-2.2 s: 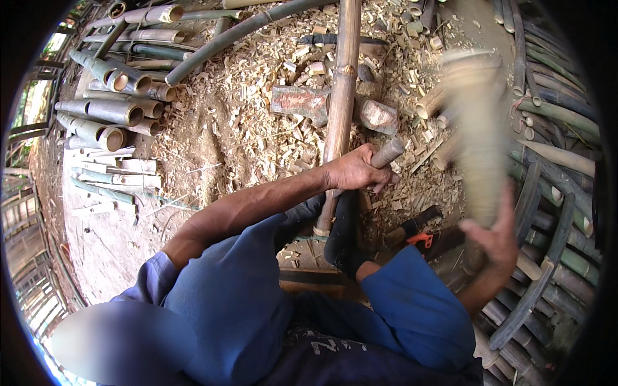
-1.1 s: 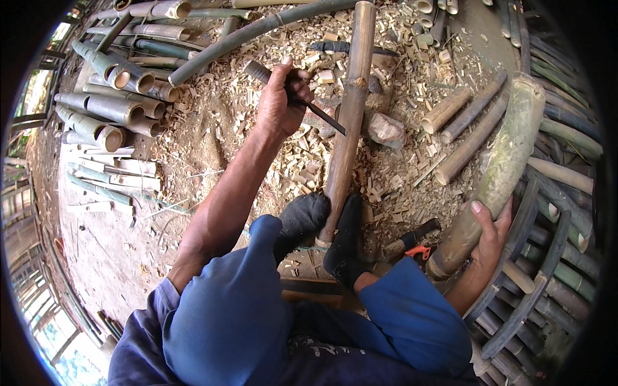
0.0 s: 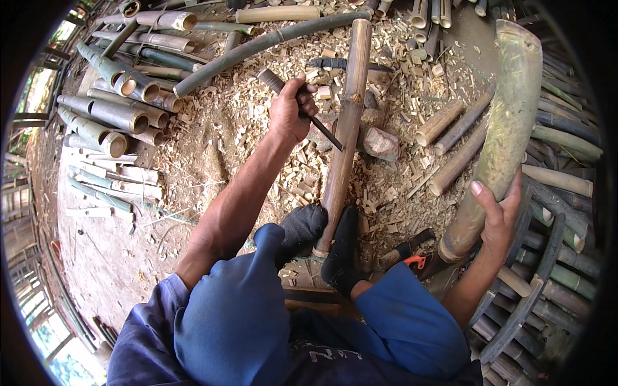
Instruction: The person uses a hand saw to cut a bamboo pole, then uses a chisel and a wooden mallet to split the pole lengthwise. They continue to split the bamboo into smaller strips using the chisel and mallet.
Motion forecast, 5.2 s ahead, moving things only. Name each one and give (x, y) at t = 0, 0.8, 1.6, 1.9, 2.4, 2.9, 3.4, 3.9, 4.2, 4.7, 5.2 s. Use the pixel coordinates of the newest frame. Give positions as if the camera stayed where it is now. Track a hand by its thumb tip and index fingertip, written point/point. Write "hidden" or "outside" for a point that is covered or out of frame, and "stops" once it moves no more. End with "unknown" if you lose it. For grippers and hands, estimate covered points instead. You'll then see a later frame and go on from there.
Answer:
metal chisel: (300, 108) (348, 91) (284, 139) (293, 152) (332, 141) (337, 156) (293, 166) (297, 173) (314, 177) (333, 183) (328, 172)
thick green bamboo mallet: (502, 145) (491, 74) (500, 133) (474, 136) (461, 98) (363, 125) (466, 133) (432, 141) (358, 135) (366, 161) (378, 144)
left hand: (301, 75)/(304, 87) (368, 89)/(366, 97) (280, 105)/(291, 119) (293, 121)/(301, 137) (362, 135)/(354, 150) (358, 147)/(355, 160) (300, 138)/(302, 153) (305, 144)/(310, 162) (334, 161)/(338, 175) (352, 169)/(352, 184) (347, 168)/(346, 176)
right hand: (481, 183)/(504, 145) (467, 116)/(488, 70) (479, 167)/(508, 125) (454, 175)/(483, 125) (443, 147)/(459, 74) (419, 174)/(420, 94) (452, 183)/(486, 127) (430, 202)/(463, 138) (406, 198)/(411, 125) (419, 197)/(400, 132) (412, 204)/(416, 131)

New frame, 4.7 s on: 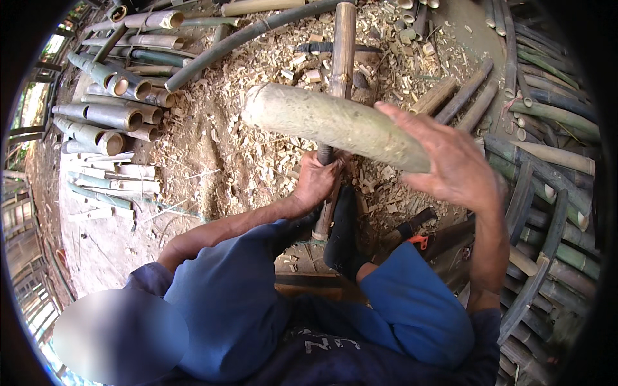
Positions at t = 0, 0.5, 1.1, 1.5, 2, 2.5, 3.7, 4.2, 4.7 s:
metal chisel: (325, 160) (321, 151) (297, 158) (297, 158) (253, 129) (250, 153) stops
thick green bamboo mallet: (352, 130) (363, 114) (418, 161) (403, 158) stops
thin bamboo strip: hidden hidden hidden hidden (350, 146) (333, 140) (338, 157) (367, 162) (327, 170)
left hand: (345, 146)/(346, 161) (341, 146)/(340, 154) (301, 130)/(302, 142) (300, 130)/(299, 142) (270, 110)/(267, 121) (304, 153)/(303, 152) (325, 163)/(324, 187) (331, 110)/(326, 113) (333, 105)/(341, 120)
right hand: (414, 168)/(387, 101) (407, 176)/(405, 102) (406, 171)/(436, 156) (318, 217)/(334, 214) (340, 227)/(343, 228) (309, 230)/(319, 229) (302, 280)/(316, 271) (339, 279)/(339, 275) (327, 190)/(321, 186)

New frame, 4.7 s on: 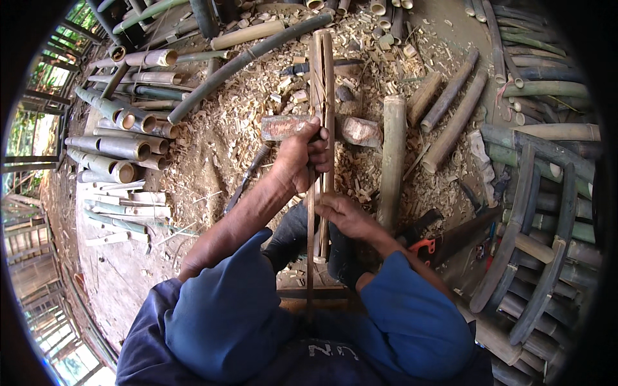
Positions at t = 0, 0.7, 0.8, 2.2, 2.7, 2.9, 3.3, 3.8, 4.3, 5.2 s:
metal chisel: (247, 179) (247, 179) (247, 179) (247, 179) (247, 179) (247, 179) (247, 179) (241, 182) (234, 135) (265, 104)
thick green bamboo mallet: (392, 164) (392, 164) (392, 164) (392, 164) (392, 164) (392, 164) (392, 164) (392, 164) (387, 161) (392, 104)
brown bamboo pole: (326, 145) (326, 145) (326, 145) (326, 145) (320, 145) (322, 161) stops
thin bamboo strip: (312, 183) (301, 164) (300, 163) (318, 38) (164, 48) stops
left hand: (310, 122)/(318, 135) (302, 126)/(310, 143) (309, 125)/(317, 143) (346, 179)/(356, 173) (222, 144)/(218, 136) (260, 178)/(249, 165) (320, 186)/(314, 178) (277, 169)/(262, 156) (229, 117)/(232, 118) (292, 107)/(292, 99)
right hand: (317, 203)/(314, 200) (326, 198)/(311, 201) (325, 201)/(311, 202) (337, 126)/(331, 114) (313, 173)/(332, 160) (326, 194)/(341, 183) (410, 234)/(422, 237) (410, 206)/(423, 206) (379, 183)/(403, 168) (395, 156)/(412, 110)

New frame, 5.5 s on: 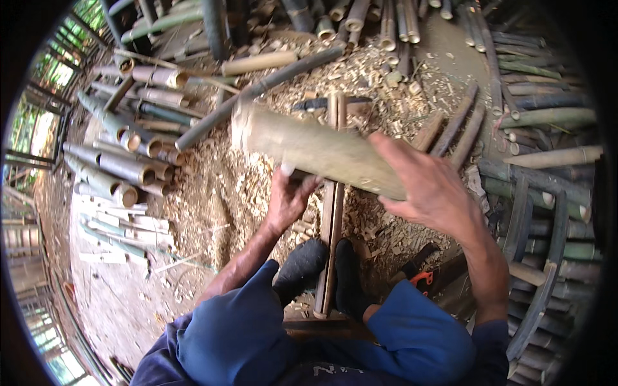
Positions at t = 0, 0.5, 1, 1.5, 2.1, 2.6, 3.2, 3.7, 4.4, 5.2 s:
metal chisel: (301, 178) (318, 207) (332, 232) (222, 197) (223, 212) stops
thick green bamboo mallet: (333, 154) (340, 167) (399, 176) (448, 184) stops
hooked knife with wooden handle: (415, 264) (415, 264) (415, 264) (415, 264) (435, 239) (374, 202) (358, 204) (353, 207) (352, 165) (353, 200)
left hand: (321, 176)/(319, 165) (323, 177)/(323, 168) (329, 213)/(333, 202) (227, 205)/(216, 195) (339, 210)/(324, 199) (337, 212)/(322, 203) (341, 196)/(324, 195) (340, 199)/(326, 197) (339, 200)/(324, 198) (339, 206)/(328, 197)
right hand: (386, 196)/(388, 129) (393, 219)/(386, 150) (394, 210)/(411, 178) (421, 239)/(433, 238) (427, 248)/(421, 239) (380, 199)/(366, 194) (362, 198)/(353, 191) (356, 200)/(347, 194) (353, 151)/(346, 149) (352, 214)/(354, 182)

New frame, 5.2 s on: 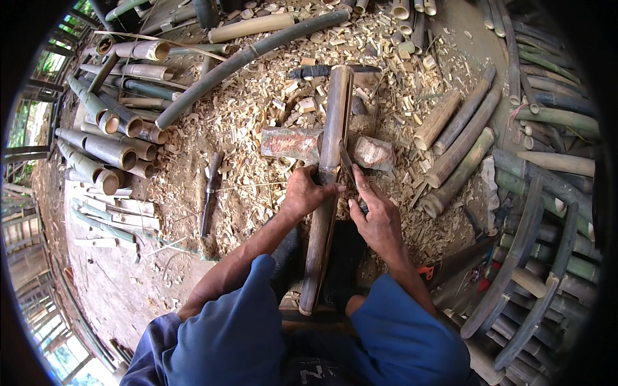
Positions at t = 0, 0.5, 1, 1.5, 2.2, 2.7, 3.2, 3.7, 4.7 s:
hooked knife with wooden handle: (354, 188) (352, 187) (349, 183) (349, 137) (362, 194) (354, 197) (354, 161) (361, 128) (361, 186)
left hand: (339, 189)/(327, 177) (339, 188)/(327, 178) (337, 186)/(325, 178) (338, 188)/(323, 180) (334, 185)/(333, 179) (337, 186)/(326, 176) (338, 185)/(321, 177) (342, 188)/(322, 178) (331, 207)/(323, 198)
right hand: (353, 201)/(358, 165) (352, 202)/(357, 166) (341, 193)/(353, 161) (340, 143)/(357, 116) (365, 181)/(356, 165) (354, 182)/(348, 176) (350, 149)/(347, 142) (360, 114)/(355, 107) (354, 189)/(361, 160)

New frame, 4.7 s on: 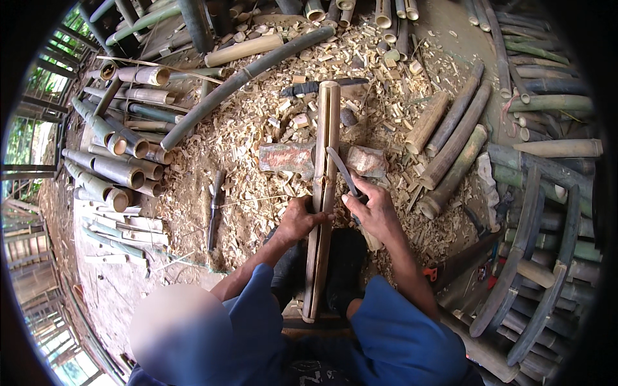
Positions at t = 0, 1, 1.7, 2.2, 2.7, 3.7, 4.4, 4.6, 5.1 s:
brown bamboo pole: (323, 200) (324, 199) (325, 180) (325, 173) (325, 173) (324, 170) (322, 171) (327, 172) (328, 171)
hooked knife with wooden handle: (353, 193) (341, 126) (350, 227) (355, 240) (350, 250) (361, 219) (345, 221) (367, 172) (353, 247)
left hand: (329, 217)/(322, 208) (332, 220)/(319, 210) (329, 215)/(316, 205) (332, 203)/(319, 194) (332, 217)/(319, 212) (330, 222)/(315, 216) (328, 219)/(314, 212) (333, 219)/(320, 212) (333, 220)/(318, 214)
right hand: (347, 196)/(352, 169) (334, 118)/(342, 104) (354, 210)/(342, 204) (357, 229)/(345, 219) (351, 236)/(341, 228) (364, 205)/(352, 194) (348, 203)/(337, 195) (369, 159)/(359, 151) (352, 233)/(342, 225)

